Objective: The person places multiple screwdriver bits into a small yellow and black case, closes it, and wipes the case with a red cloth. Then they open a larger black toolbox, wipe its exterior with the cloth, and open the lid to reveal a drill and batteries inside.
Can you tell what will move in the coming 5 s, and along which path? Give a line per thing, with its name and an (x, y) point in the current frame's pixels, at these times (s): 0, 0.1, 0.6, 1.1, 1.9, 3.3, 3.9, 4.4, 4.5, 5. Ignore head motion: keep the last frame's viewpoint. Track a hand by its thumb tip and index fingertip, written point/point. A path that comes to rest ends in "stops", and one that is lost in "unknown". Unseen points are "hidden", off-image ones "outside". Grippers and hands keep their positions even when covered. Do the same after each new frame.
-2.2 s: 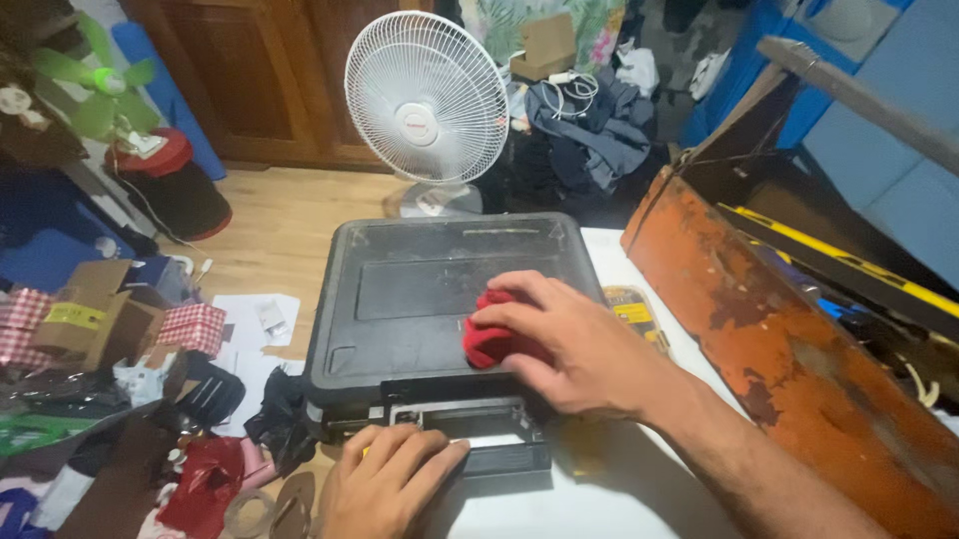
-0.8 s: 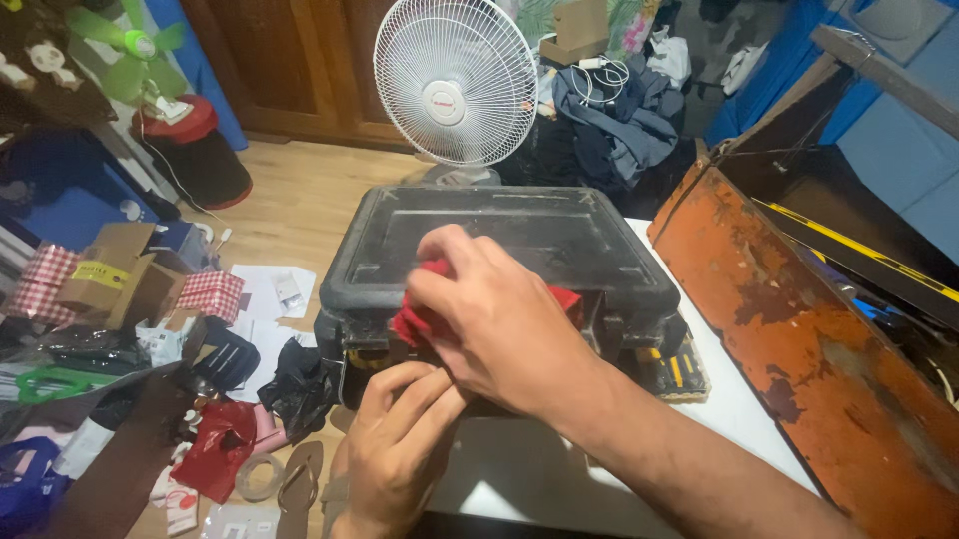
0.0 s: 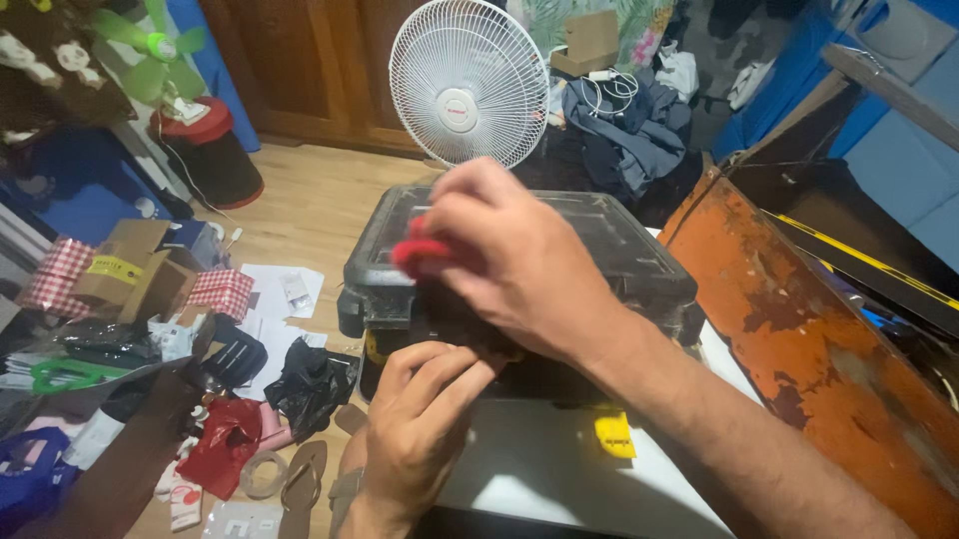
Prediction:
red cloth: (423, 255) (380, 276) (481, 276) (355, 253) (396, 288) (686, 375) (676, 323) (720, 313) (719, 316) (702, 292)
left hand: (469, 403)/(486, 361) (469, 398)/(492, 355) (469, 388)/(476, 367) (466, 394)/(491, 357) (480, 387)/(483, 362) (478, 376)/(494, 331) (463, 383)/(493, 330) (474, 375)/(497, 325) stops
right hand: (433, 270)/(432, 236) (384, 286)/(389, 258) (391, 349)/(377, 332) (365, 292)/(357, 277) (420, 328)/(403, 312) (689, 365)/(707, 317) (672, 344)/(681, 307) (731, 302)/(708, 271) (704, 297)/(713, 266) (676, 297)/(691, 267)

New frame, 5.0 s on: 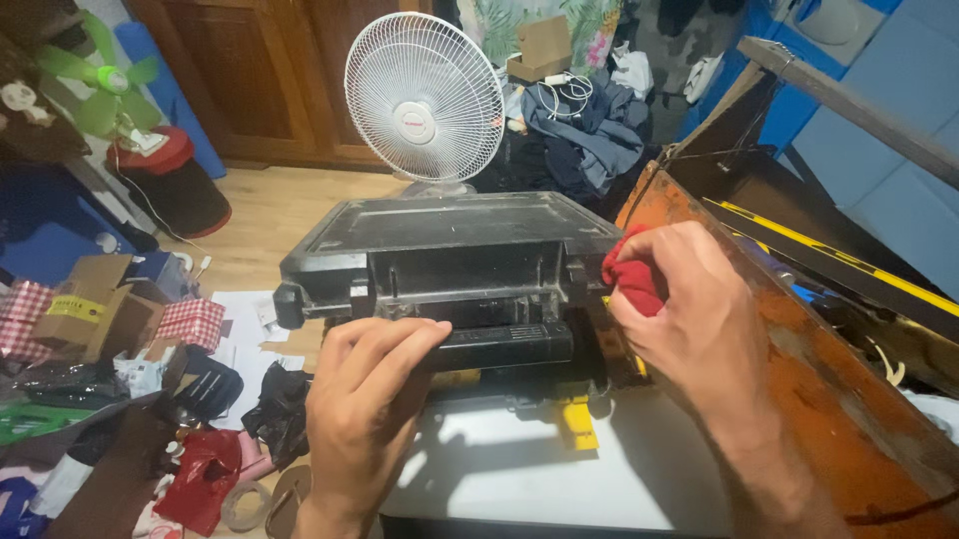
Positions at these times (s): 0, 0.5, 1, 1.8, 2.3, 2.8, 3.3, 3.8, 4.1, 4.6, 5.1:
red cloth: (635, 279) (562, 293) (554, 297) (617, 309) (527, 269) (517, 284) stops
black plastic toolbox with yellow latches: (458, 292) (461, 293) (458, 293) (467, 248) (462, 231) (446, 229) (449, 224) (445, 224) (445, 223) (449, 231) (454, 236)
left hand: (426, 372)/(440, 321) (429, 378)/(442, 325) (422, 372)/(436, 322) (436, 150)/(430, 84) (436, 78)/(422, 2) (431, 50)/outside (386, 76)/outside (348, 150)/(318, 104) (340, 143)/(339, 129) (336, 147)/(341, 136) (344, 153)/(351, 160)
right hand: (617, 286)/(627, 256) (564, 342)/(558, 315) (551, 325)/(551, 306) (622, 268)/(639, 237) (509, 227)/(520, 208) (528, 138)/(544, 93) (510, 52)/outside (506, 35)/outside (496, 40)/outside (494, 196)/(507, 139) (514, 213)/(523, 189)

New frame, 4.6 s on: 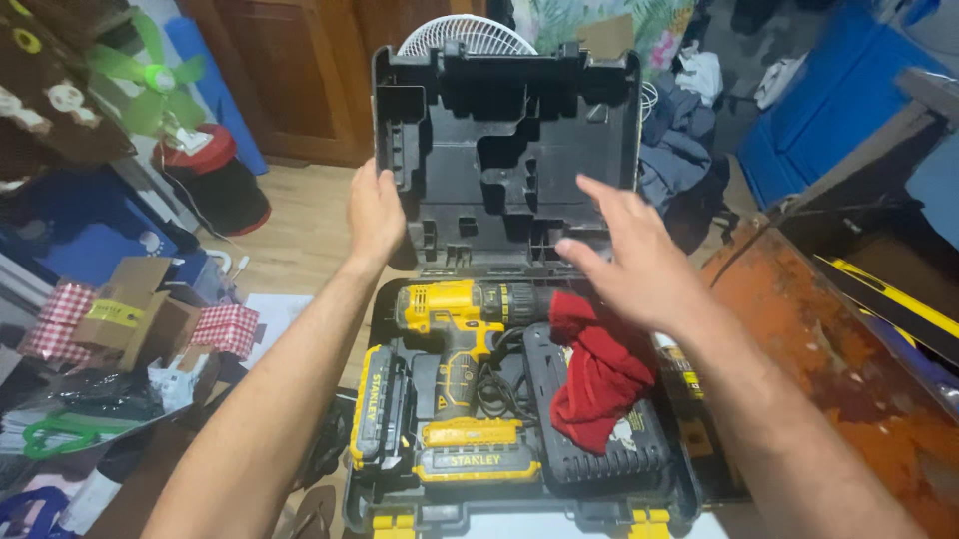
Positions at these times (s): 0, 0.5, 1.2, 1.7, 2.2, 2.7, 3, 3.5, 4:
red cloth: (598, 370) (598, 370) (598, 370) (598, 370) (573, 362) (575, 361) (578, 361) (615, 360) (669, 375)
left hand: (384, 172)/(391, 159) (391, 176)/(397, 182) (396, 200)/(394, 217) (432, 218)/(403, 194) (502, 431)/(495, 370) (520, 451)/(506, 402) (525, 480)/(507, 403) (487, 481)/(472, 404) (517, 489)/(492, 406)
right hand: (568, 251)/(587, 183) (584, 265)/(593, 234) (542, 342)/(547, 300) (544, 338)/(567, 282) (557, 383)/(575, 313) (563, 381)/(570, 323) (564, 380)/(571, 323) (624, 352)/(635, 307) (682, 379)/(696, 335)

